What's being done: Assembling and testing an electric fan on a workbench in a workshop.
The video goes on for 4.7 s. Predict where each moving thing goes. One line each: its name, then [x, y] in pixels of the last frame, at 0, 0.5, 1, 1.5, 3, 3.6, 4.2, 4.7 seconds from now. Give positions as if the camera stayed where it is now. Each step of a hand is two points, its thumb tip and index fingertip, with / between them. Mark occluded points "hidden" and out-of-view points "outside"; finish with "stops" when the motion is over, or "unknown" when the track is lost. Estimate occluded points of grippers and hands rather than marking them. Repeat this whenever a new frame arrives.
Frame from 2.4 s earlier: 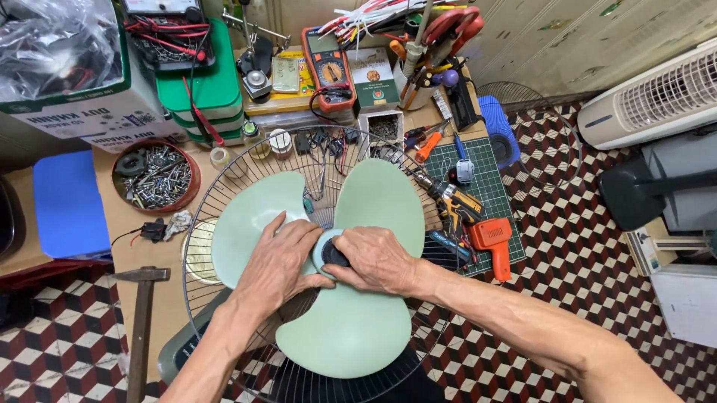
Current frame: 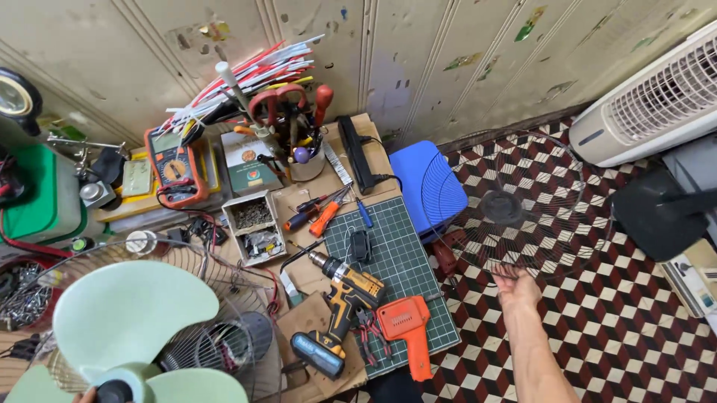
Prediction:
electric fan with green blades: [125, 364] [107, 400] [138, 358] [209, 312] [133, 387] stops
black blade cap nut: [113, 393] [96, 402] [101, 378] outside stops
front wire fan guard: [502, 207] [443, 195] stops
left hand: [133, 374]/[103, 367] outside [128, 388]/[89, 370] outside outside outside outside outside
right hand: [519, 267]/[514, 263] [475, 259]/[468, 258] [506, 323]/[507, 311] [323, 396]/[337, 369] unknown

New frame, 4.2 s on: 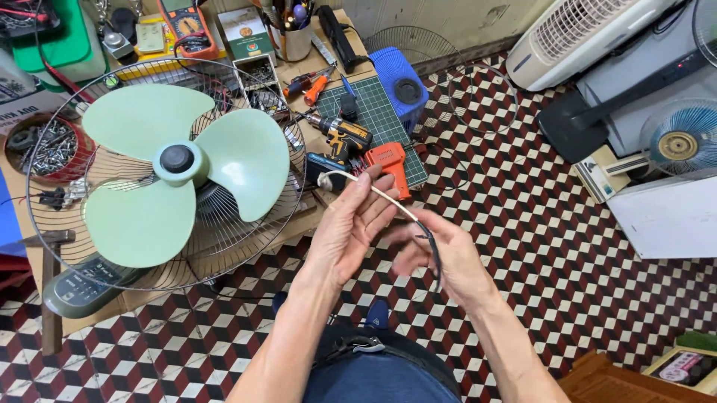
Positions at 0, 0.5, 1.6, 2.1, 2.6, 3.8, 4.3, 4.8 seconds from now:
power cord with white plug: [327, 179] [354, 168] [357, 76] [368, 68] [443, 111] [423, 74] [377, 51] [355, 65]
left hand: [361, 179]/[378, 169] [362, 224]/[377, 219] unknown
right hand: [415, 229]/[397, 212] [403, 235]/[380, 233] [360, 75]/[365, 74] [371, 64]/[376, 63] [443, 109]/[441, 108] [433, 75]/[426, 79] [388, 47]/[385, 53] [361, 61]/[359, 65]

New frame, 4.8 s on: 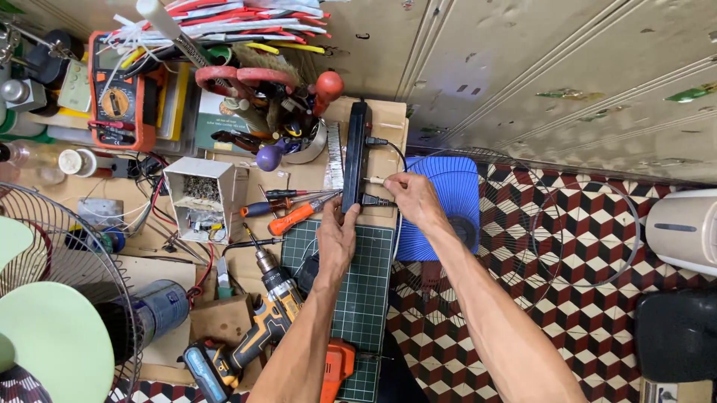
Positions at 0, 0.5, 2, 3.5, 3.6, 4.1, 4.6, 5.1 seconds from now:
power cord with white plug: [379, 181] [381, 179] [373, 182] [374, 184] [377, 182] [373, 214] outside outside
black power strip: [355, 157] [355, 155] [356, 156] [359, 157] [358, 157] [371, 162] stops
left hand: [355, 206]/[346, 200] [355, 206]/[344, 192] [356, 208]/[343, 192] [361, 210]/[344, 191] [361, 210]/[342, 191] [366, 254]/[339, 225] outside outside
right hand: [387, 183]/[387, 181] [390, 184]/[387, 176] [385, 188]/[381, 179] [381, 178]/[383, 176] [388, 171]/[390, 172] [400, 222]/[391, 212] outside outside

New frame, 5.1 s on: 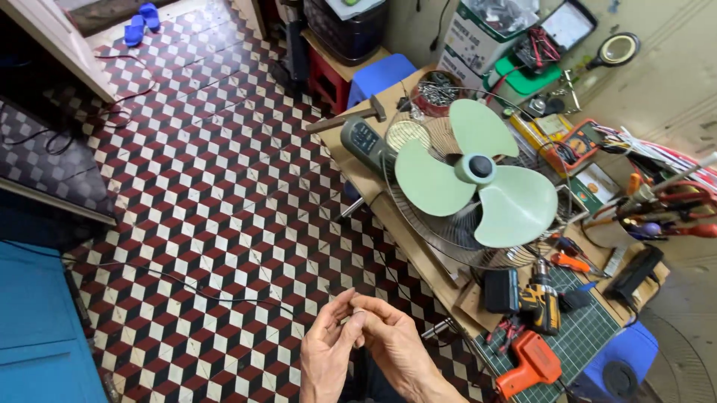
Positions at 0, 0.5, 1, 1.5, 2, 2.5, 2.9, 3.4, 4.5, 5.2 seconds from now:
electric fan with green blades: [470, 179] [470, 179] [470, 179] [470, 179] [486, 176] stops
power cord with white plug: [345, 313] [320, 187] hidden hidden hidden hidden hidden hidden hidden hidden
left hand: [360, 317]/[356, 297] [312, 192]/[312, 184] [395, 99]/[393, 101] [412, 122]/[414, 131] [382, 147]/[387, 154] stops
right hand: [364, 307]/[354, 303] [326, 181]/[326, 178] [354, 130]/[357, 134] [382, 186]/[375, 190] [404, 168]/[407, 173] [405, 164]/[405, 168] stops

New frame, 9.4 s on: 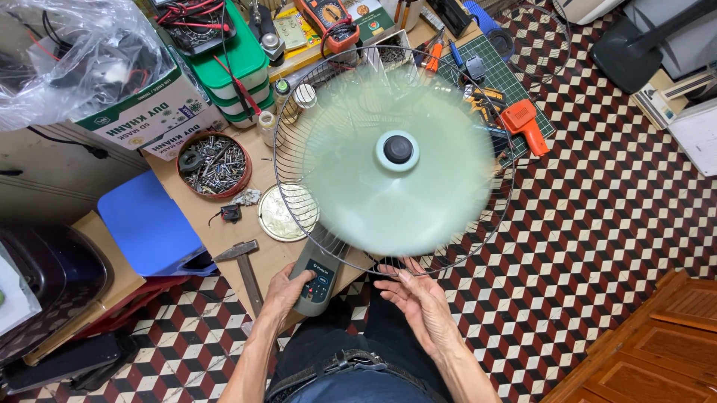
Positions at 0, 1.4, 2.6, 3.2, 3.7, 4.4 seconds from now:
right hand: [404, 272]/[396, 254] [475, 143]/[495, 104] [510, 217]/[493, 202] [512, 218]/[487, 203] [512, 217]/[482, 201] [512, 218]/[480, 204]

